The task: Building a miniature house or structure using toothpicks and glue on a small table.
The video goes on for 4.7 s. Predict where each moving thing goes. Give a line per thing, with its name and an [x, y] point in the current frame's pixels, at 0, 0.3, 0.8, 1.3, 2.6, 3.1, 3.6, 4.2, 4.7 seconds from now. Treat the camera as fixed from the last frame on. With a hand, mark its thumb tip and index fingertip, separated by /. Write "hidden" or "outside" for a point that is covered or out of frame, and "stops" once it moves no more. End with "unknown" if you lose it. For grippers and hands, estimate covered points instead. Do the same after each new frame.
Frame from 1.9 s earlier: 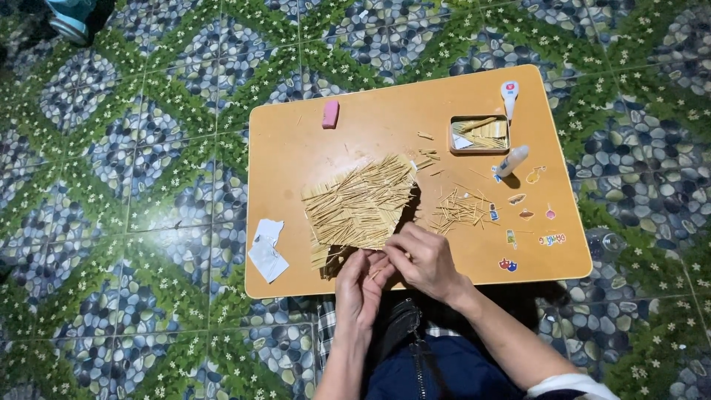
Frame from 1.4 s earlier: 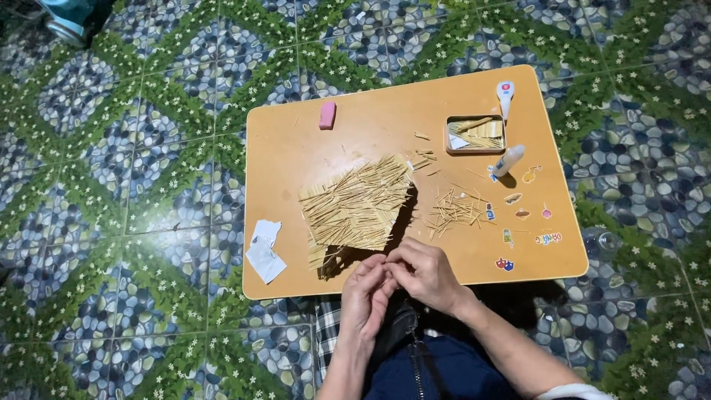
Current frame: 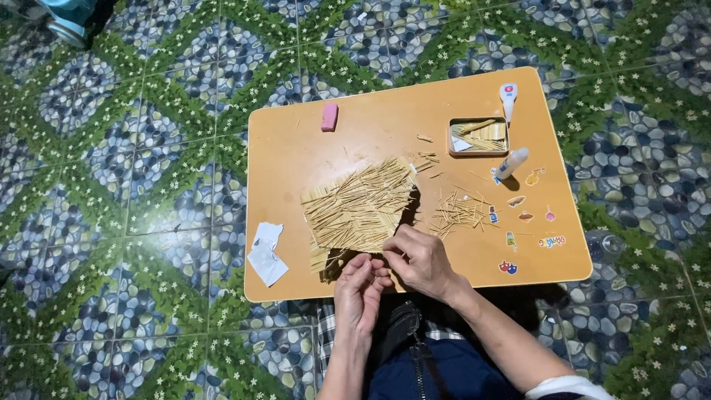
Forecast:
toothpick: hidden hidden [375, 287] [383, 288] [397, 281] [399, 284] [394, 284] [417, 269] [393, 218]
left hand: [366, 264]/[368, 256] [365, 263]/[368, 255] [358, 266]/[378, 263] [373, 273]/[389, 266] [388, 281]/[393, 271] [391, 280]/[393, 274] [393, 298]/[389, 271] [400, 290]/[399, 274] [396, 282]/[400, 272]
right hand: [387, 253]/[389, 253] [390, 252]/[388, 251] [386, 288]/[381, 288] [390, 287]/[387, 285] [404, 283]/[402, 283] [406, 287]/[402, 285] [405, 290]/[403, 287] [420, 264]/[419, 265] [403, 220]/[403, 222]

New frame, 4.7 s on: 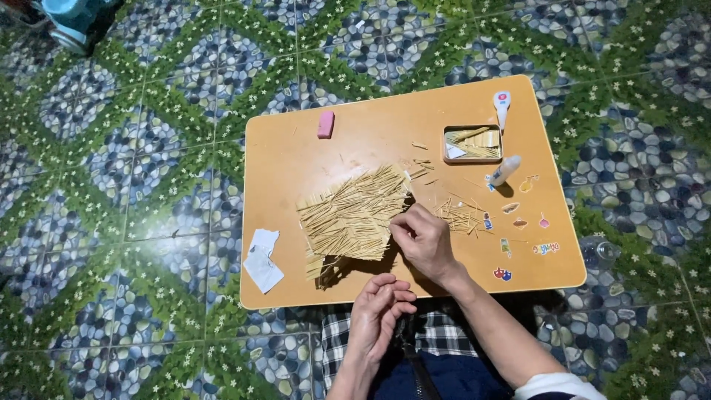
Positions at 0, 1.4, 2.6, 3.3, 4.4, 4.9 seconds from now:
left hand: [388, 287]/[392, 277] [362, 282]/[395, 268] [407, 287]/[419, 278] [400, 285]/[410, 273] [405, 291]/[414, 277] [416, 288]/[423, 277]
right hand: [395, 226]/[395, 227] [398, 235]/[401, 239] [447, 238]/[443, 235] [479, 206]/[475, 203] [506, 231]/[503, 215] [493, 218]/[497, 221]

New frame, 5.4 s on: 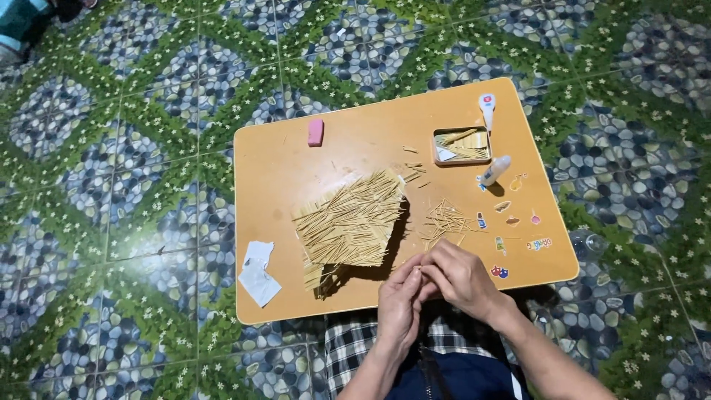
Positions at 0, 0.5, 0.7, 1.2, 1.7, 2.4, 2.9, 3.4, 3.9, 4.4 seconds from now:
small bunch of toothpicks: [416, 267] [394, 279] [385, 277] [371, 272] [368, 273] [374, 272] [369, 271] [368, 273] [375, 275] [383, 233]
left hand: [419, 274]/[423, 256] [393, 285]/[390, 271] [386, 283]/[383, 269] [368, 274]/[365, 263] [366, 277]/[361, 264] [367, 276]/[363, 263] [364, 275]/[360, 263] [364, 277]/[361, 264] [372, 279]/[368, 266] [366, 278]/[360, 265]
right hand: [425, 267]/[428, 269] [404, 282]/[404, 280] [396, 282]/[402, 283] [394, 246]/[396, 248] [393, 226]/[395, 229] [382, 277]/[380, 275] [391, 242]/[393, 244] [391, 229]/[394, 234] [382, 281]/[385, 280] [392, 233]/[393, 236]

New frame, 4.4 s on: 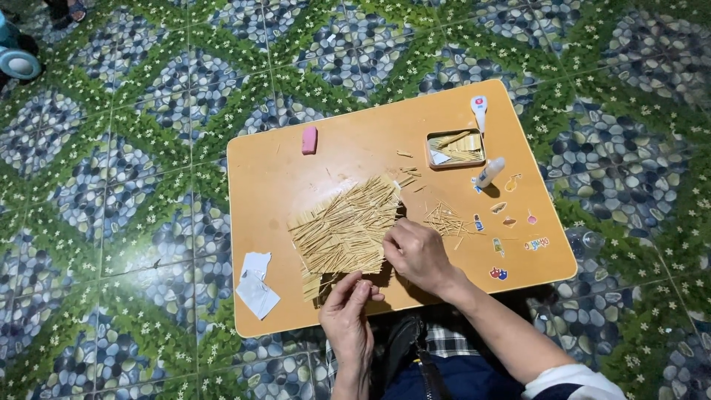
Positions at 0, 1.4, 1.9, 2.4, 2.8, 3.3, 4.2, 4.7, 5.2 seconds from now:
small bunch of toothpicks: hidden hidden hidden hidden hidden [457, 210] [433, 246] [399, 270] [397, 280]
left hand: [365, 286]/[359, 273] [369, 286]/[360, 269] [367, 288]/[360, 275] [366, 289]/[364, 279] [403, 289]/[402, 277] [413, 283]/[416, 273] [430, 254]/[432, 245] [403, 279]/[407, 274] [392, 287]/[397, 283]
right hand: [390, 240]/[391, 243] [392, 259]/[395, 265] [389, 242]/[393, 247] [419, 227]/[417, 229] [455, 223]/[454, 219] [461, 209]/[462, 210] [442, 257]/[446, 259] [409, 267]/[411, 267] [394, 247]/[396, 248]

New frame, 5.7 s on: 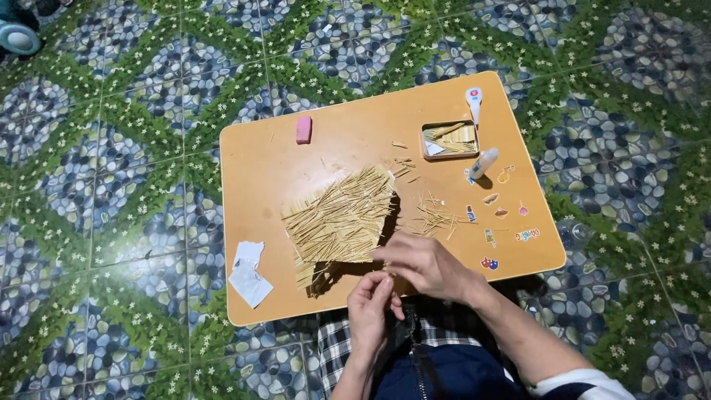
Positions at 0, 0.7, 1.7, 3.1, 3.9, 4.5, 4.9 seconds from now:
small bunch of toothpicks: [388, 272] [366, 274] [364, 277] [392, 275] [386, 277] [383, 281] [368, 275]
left hand: [388, 281]/[392, 276] [366, 280]/[369, 274] [362, 282]/[362, 277] [387, 277]/[391, 280] [386, 281]/[387, 277] [375, 282]/[374, 276] [366, 281]/[360, 273]
right hand: [390, 269]/[373, 258] [389, 239]/[386, 241] [383, 236]/[388, 235] [401, 275]/[401, 275] [386, 229]/[391, 230] [394, 288]/[391, 289] [388, 245]/[394, 250]

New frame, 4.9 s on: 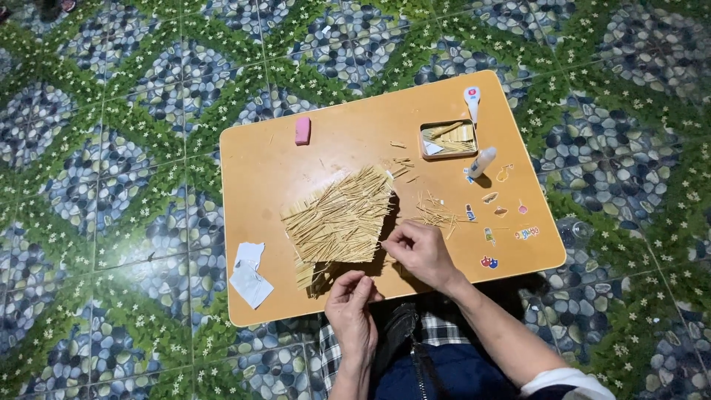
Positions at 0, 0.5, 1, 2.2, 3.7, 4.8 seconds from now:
small bunch of toothpicks: [369, 276] [368, 275] [365, 275] [380, 256] hidden hidden
right hand: [388, 246]/[394, 251] [380, 243]/[387, 248] [416, 257]/[412, 253] [400, 263]/[401, 263] [384, 245]/[390, 244] [402, 259]/[407, 262]

